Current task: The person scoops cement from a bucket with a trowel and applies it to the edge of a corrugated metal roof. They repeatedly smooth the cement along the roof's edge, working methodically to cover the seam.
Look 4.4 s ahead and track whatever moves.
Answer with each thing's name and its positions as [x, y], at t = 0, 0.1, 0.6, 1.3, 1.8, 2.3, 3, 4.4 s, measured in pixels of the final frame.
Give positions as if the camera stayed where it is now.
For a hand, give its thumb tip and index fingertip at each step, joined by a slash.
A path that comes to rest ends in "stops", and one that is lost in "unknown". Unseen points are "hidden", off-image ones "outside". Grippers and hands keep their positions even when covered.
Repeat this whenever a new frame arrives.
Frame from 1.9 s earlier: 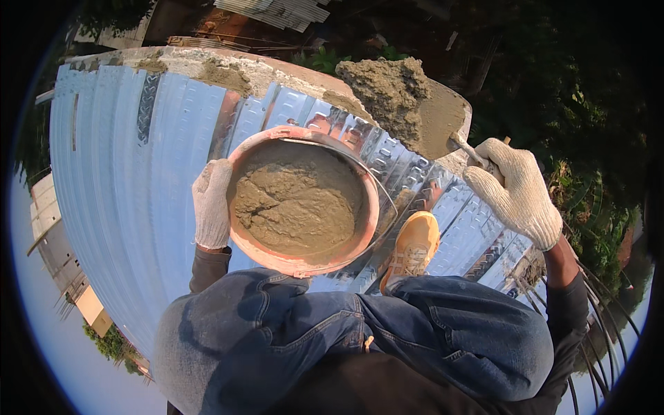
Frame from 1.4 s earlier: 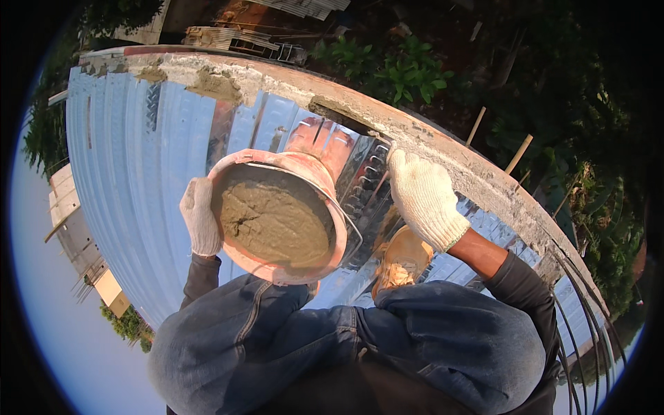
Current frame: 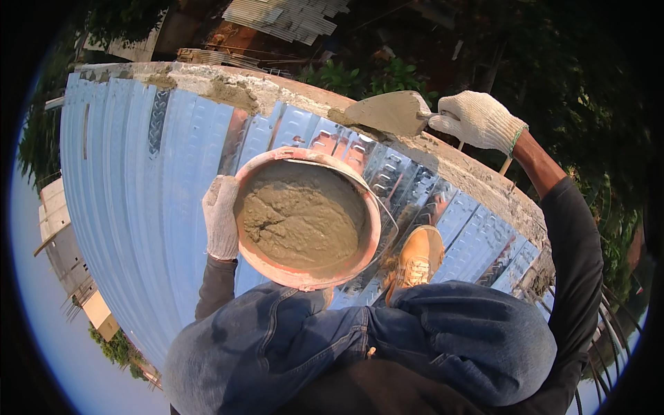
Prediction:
pink cement bucket: [305, 218] [305, 219] [298, 221] [302, 216] [327, 223] [315, 211] [306, 211] [301, 216]
metal trowel: [394, 114] [390, 122] [372, 125] [418, 98] [387, 192] [375, 225] [395, 111] [386, 135]
left hand: [228, 181]/[236, 186] [229, 183]/[235, 189] [224, 183]/[230, 190] [225, 191]/[235, 188] [268, 184]/[271, 196] [250, 175]/[257, 178] [225, 181]/[236, 178] [222, 183]/[235, 185]
right hand: [435, 123]/[449, 122] [425, 122]/[442, 121] [409, 122]/[415, 117] [460, 134]/[472, 126] [441, 222]/[455, 209] [429, 252]/[439, 236] [428, 163]/[434, 150] [437, 174]/[432, 164]

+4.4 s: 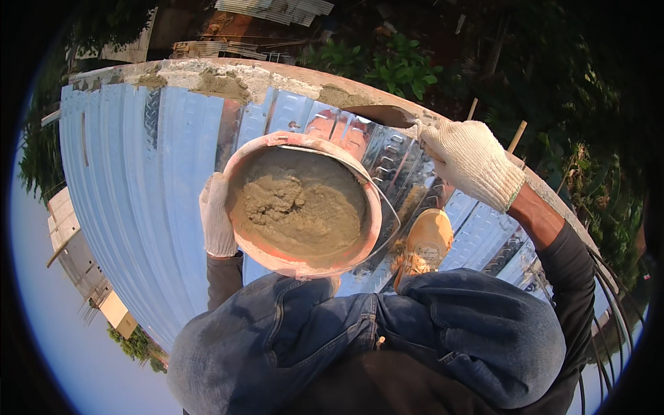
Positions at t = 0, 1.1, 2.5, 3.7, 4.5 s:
pink cement bucket: [302, 204] [297, 213] [292, 216] [307, 207] [302, 209]
metal trowel: [386, 115] [368, 102] [381, 100] [390, 98] [365, 96]
right hand: [443, 155]/[437, 144] [413, 95]/[422, 86] [447, 84]/[440, 71] [425, 88]/[420, 73] [411, 89]/[412, 72]

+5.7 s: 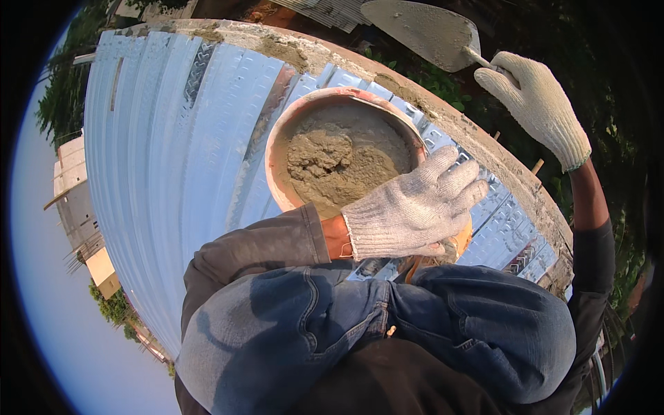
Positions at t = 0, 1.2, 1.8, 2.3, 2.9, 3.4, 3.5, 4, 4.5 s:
pink cement bucket: [345, 159] [363, 162] [388, 174] [339, 165] [339, 172] [335, 173] [333, 174] [334, 177] [329, 182]
metal trowel: [431, 35] [363, 156] [397, 189] [406, 179] [413, 100] [423, 112] [430, 115] [414, 77] [437, 97]
left hand: [431, 246]/[458, 215] [277, 133]/[292, 127] [328, 143]/[337, 140] [261, 146]/[273, 144] [254, 148]/[274, 147] [257, 149]/[273, 147] [259, 149]/[273, 149] [255, 151]/[270, 142] [248, 157]/[267, 143]
right hand: [478, 77]/[495, 79] [437, 200]/[419, 176] [440, 235]/[445, 218] [459, 229]/[462, 214] [445, 150]/[449, 136] [458, 169]/[458, 152] [470, 168]/[468, 150] [467, 112]/[462, 107] [483, 130]/[487, 125]

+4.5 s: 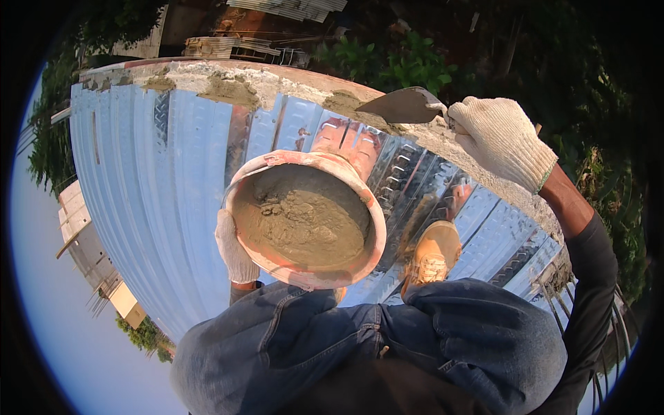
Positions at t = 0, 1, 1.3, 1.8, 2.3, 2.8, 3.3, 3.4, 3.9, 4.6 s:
metal trowel: [407, 106] [399, 100] [369, 115] [368, 115] [389, 103] [403, 116] [423, 112] [411, 111] [408, 114] [422, 103]
right hand: [465, 137]/[469, 130] [448, 107]/[447, 94] [411, 118]/[410, 102] [420, 116]/[422, 105] [439, 112]/[446, 102] [453, 132]/[454, 121] [470, 116]/[468, 101] [460, 113]/[456, 95] [463, 117]/[461, 107] [463, 112]/[466, 102]

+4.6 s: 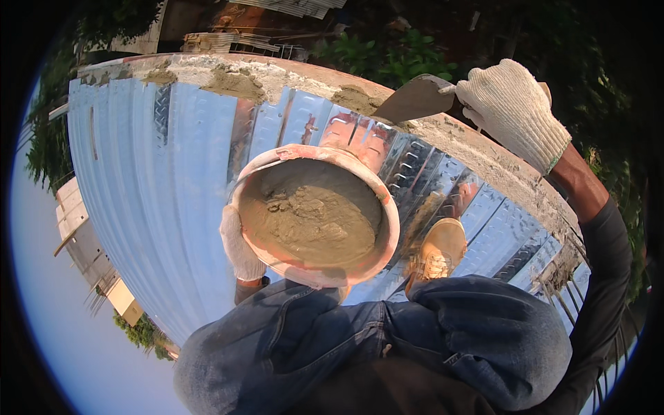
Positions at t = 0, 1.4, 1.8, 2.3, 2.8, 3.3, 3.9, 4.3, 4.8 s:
pink cement bucket: [314, 216] [308, 217] [305, 218] [307, 218] [309, 214] [309, 211] [310, 202] [329, 210] [345, 223]
metal trowel: [419, 99] [384, 87] [383, 96] [387, 79] [388, 88] [418, 98] [423, 123] [376, 214] [358, 242]
left hand: [220, 213]/[239, 192] [218, 212]/[237, 188] [217, 213]/[237, 188] [217, 212]/[237, 188] [218, 211]/[236, 189] [222, 209]/[239, 188] [218, 204]/[236, 187] [240, 206]/[252, 192] [272, 214]/[282, 200]
right hand: [460, 107]/[463, 98] [434, 93]/[434, 81] [438, 102]/[438, 92] [441, 97]/[442, 88] [439, 103]/[439, 95] [471, 148]/[475, 139] [470, 196]/[471, 173] [452, 272]/[459, 251] [419, 296]/[422, 274]

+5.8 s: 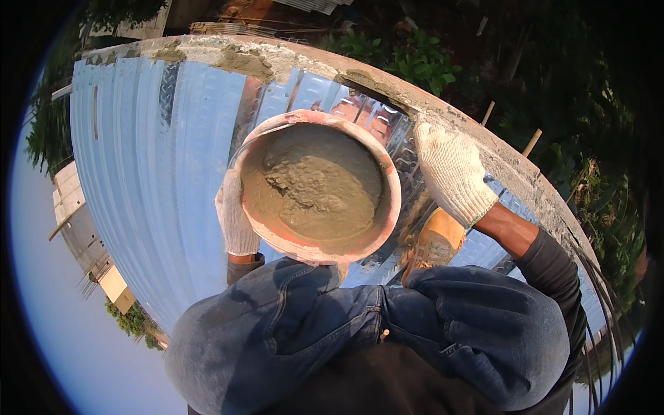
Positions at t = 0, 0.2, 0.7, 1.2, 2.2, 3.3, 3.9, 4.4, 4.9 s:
pink cement bucket: [316, 187] [317, 188] [316, 188] [314, 191] [313, 198] [312, 200] [321, 196] [313, 199] hidden
metal trowel: [380, 98] [389, 108] [383, 64] [395, 108] [439, 114] [391, 75] [414, 61] [423, 102] [436, 79]
left hand: [236, 173]/[246, 160] [233, 171]/[247, 156] [235, 170]/[248, 158] [235, 171]/[249, 155] [227, 178]/[246, 161] stops
right hand: [425, 158]/[426, 138] [428, 165]/[429, 147] [445, 112]/[438, 94] [453, 156]/[440, 124] [511, 166]/[498, 138] [458, 124]/[453, 110] [466, 73]/[458, 65] [489, 137]/[483, 127] [498, 123]/[501, 109]

